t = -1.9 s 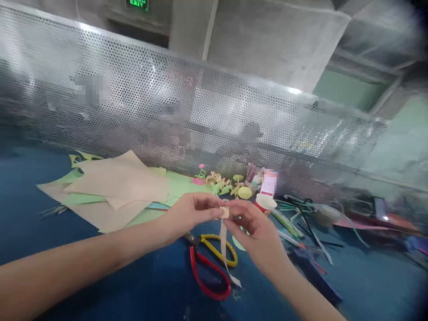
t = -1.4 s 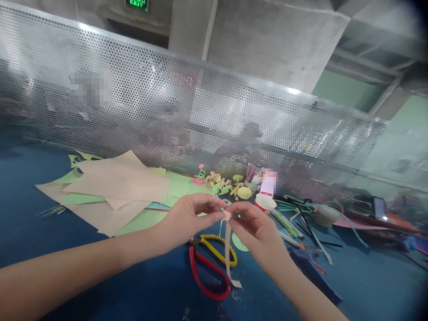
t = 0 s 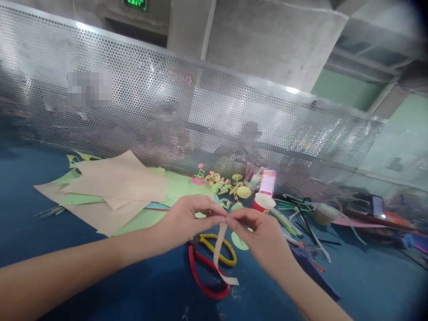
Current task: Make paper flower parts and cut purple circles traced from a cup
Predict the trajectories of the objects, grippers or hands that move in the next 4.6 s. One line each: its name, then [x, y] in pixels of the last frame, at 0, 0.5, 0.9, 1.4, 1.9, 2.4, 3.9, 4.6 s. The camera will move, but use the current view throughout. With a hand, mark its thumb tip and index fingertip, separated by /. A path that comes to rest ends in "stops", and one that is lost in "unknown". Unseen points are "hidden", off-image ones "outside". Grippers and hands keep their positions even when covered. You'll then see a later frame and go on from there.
beige paper strip: [217, 250] [215, 250] [215, 251] [221, 248] [242, 258] [235, 255] [256, 236] [223, 201]
left hand: [224, 219]/[228, 217] [221, 216]/[228, 214] [221, 219]/[220, 221] [218, 216]/[216, 222] [223, 216]/[221, 218] [223, 214]/[220, 219] [223, 222]/[225, 224] [221, 221]/[223, 220]
right hand: [227, 218]/[225, 221] [225, 216]/[227, 216] [222, 220]/[227, 219] [222, 226]/[215, 224] [221, 222]/[228, 218] [223, 223]/[224, 218] [225, 216]/[232, 216] [224, 219]/[221, 218]

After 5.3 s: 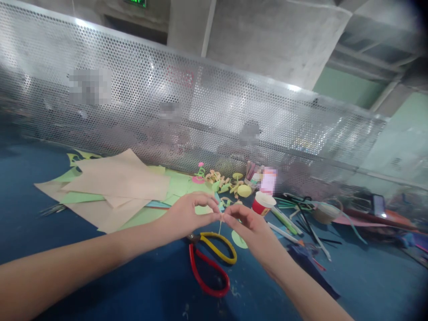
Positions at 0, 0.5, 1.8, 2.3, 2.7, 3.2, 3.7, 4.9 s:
beige paper strip: [222, 215] [217, 226] [220, 195] [227, 190] [224, 198] [220, 216] [205, 234] [219, 201]
right hand: [225, 215]/[224, 219] [227, 213]/[227, 214] [227, 215]/[231, 208] [224, 215]/[233, 210] [225, 218]/[222, 216] [224, 218]/[223, 219] [225, 215]/[225, 219] [225, 218]/[225, 217]

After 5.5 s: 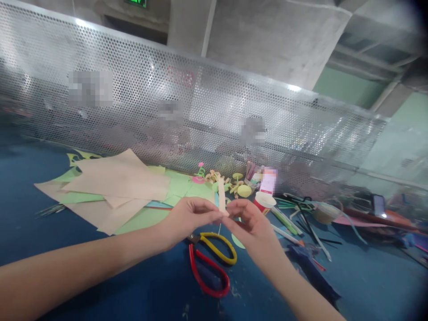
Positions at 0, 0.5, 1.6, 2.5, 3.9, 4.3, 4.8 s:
beige paper strip: [222, 197] [223, 207] [214, 230] [208, 242] [219, 219] [216, 221] [216, 221]
left hand: [222, 216]/[221, 217] [219, 223]/[216, 223] [212, 230]/[216, 232] [215, 226]/[213, 237] [218, 223]/[217, 223] [218, 224]/[216, 227] [220, 227]/[217, 228]
right hand: [225, 216]/[229, 209] [219, 218]/[223, 221] [218, 230]/[216, 231] [216, 228]/[217, 229] [221, 221]/[225, 216] [219, 221]/[221, 222] [222, 225]/[217, 224]

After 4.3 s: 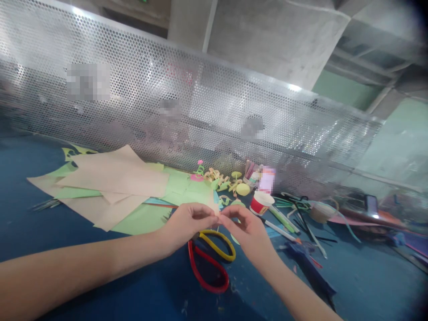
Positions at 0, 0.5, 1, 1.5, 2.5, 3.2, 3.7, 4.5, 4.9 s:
left hand: [220, 219]/[218, 222] [222, 222]/[219, 223] [219, 219]/[214, 209] [221, 216]/[219, 214] [221, 212]/[217, 212] [222, 215]/[217, 217] [222, 213]/[216, 216] [226, 216]/[229, 211] [225, 213]/[226, 226]

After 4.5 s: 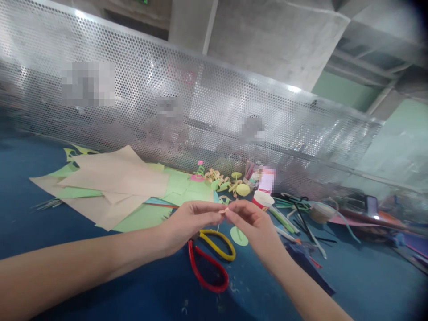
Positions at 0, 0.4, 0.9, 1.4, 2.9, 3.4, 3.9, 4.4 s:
beige paper strip: [224, 210] [224, 214] [223, 211] [221, 209] [209, 208] [190, 182] [201, 188] [205, 207]
red and yellow handled scissors: [207, 251] [207, 251] [207, 251] [207, 251] [203, 249] [244, 229] [232, 240] [229, 239]
left hand: [226, 215]/[229, 211] [225, 213]/[226, 225] [224, 211]/[223, 229] [222, 210]/[221, 223] [211, 211]/[213, 206] [194, 182]/[193, 186] [202, 190]/[201, 194] [208, 204]/[206, 205]
right hand: [227, 212]/[227, 211] [228, 211]/[229, 215] [226, 214]/[224, 209] [227, 213]/[223, 212] [210, 258]/[215, 248] [231, 248]/[234, 251] [216, 265]/[227, 253] [213, 264]/[220, 248]

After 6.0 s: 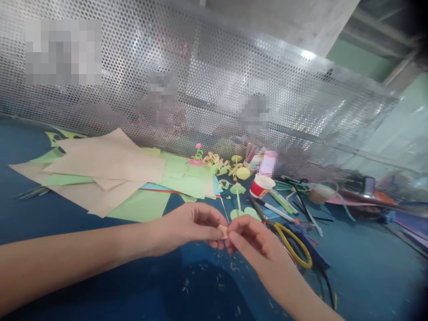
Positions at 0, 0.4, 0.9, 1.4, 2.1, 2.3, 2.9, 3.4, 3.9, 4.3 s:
beige paper strip: [223, 232] [223, 233] [227, 238] [226, 243] [222, 245] [222, 246] [222, 241] [222, 241] [222, 233] [221, 237]
left hand: [227, 235]/[230, 235] [229, 235]/[230, 233] [231, 235]/[231, 236] [230, 240]/[230, 237] [226, 240]/[226, 241] [224, 242]/[225, 242] [224, 246]/[223, 238] [225, 247]/[224, 242] [223, 238]/[223, 231] [223, 242]/[222, 237]
right hand: [230, 232]/[228, 237] [227, 232]/[229, 232] [225, 237]/[230, 238] [228, 244]/[228, 247] [223, 248]/[224, 248] [223, 248]/[224, 249] [225, 241]/[223, 241] [223, 242]/[225, 243] [228, 238]/[227, 237] [230, 243]/[228, 241]

